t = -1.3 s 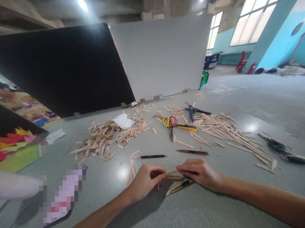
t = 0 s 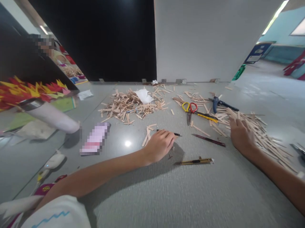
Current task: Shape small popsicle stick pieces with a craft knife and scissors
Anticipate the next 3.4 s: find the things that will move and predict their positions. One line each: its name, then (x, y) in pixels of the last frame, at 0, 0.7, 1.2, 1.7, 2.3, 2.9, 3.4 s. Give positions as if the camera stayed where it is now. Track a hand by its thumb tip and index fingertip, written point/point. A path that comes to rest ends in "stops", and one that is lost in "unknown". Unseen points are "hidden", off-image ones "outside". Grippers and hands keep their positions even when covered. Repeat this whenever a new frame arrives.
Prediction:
black pen: (174, 134) (174, 134) (174, 134) (174, 134) (174, 134) (173, 120) (178, 113)
slim yellow and black craft knife: (195, 161) (195, 161) (192, 163) (195, 156) (207, 150) (219, 144) (219, 144)
dark red pen: (209, 140) (209, 140) (209, 140) (209, 140) (195, 136) (208, 138) (208, 138)
wooden popsicle stick: hidden (192, 145) (181, 148) (181, 148) (192, 147) (196, 145) (196, 145)
pair of cut popsicle stick pieces: (170, 137) (168, 136) (168, 136) (168, 136) (168, 136) (175, 125) (185, 124)
left hand: (173, 138)/(173, 141) (183, 165)/(183, 165) (182, 172)/(186, 170) (189, 217)/(178, 204) (190, 197)/(184, 194) (189, 191)/(184, 189) (189, 193)/(186, 192)
right hand: (232, 126)/(226, 126) (197, 142)/(191, 143) (186, 154)/(187, 157) (208, 152)/(204, 157) (200, 147)/(197, 152) (185, 129)/(181, 132) (185, 163)/(184, 171)

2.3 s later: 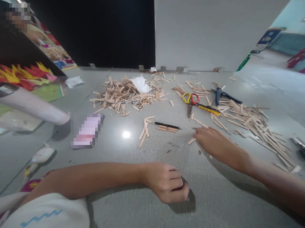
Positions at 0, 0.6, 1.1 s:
black pen: (168, 125) (172, 112) (179, 104)
slim yellow and black craft knife: (207, 144) (220, 138) (220, 138)
dark red pen: (196, 129) (212, 133) (212, 133)
pair of cut popsicle stick pieces: (167, 129) (174, 117) (185, 117)
right hand: (200, 140)/(197, 146) (185, 122)/(180, 124) (184, 156)/(182, 164)

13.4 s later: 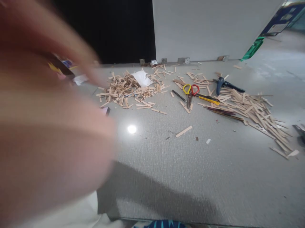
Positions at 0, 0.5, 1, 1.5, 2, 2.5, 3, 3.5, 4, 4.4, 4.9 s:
black pen: (179, 96) (179, 96) (179, 94) (203, 113) (198, 125) (197, 125) (196, 125) (196, 124) (196, 125) (195, 125) (206, 114)
wooden popsicle stick: (184, 132) (186, 132) (186, 134) (187, 138) (181, 136) stops

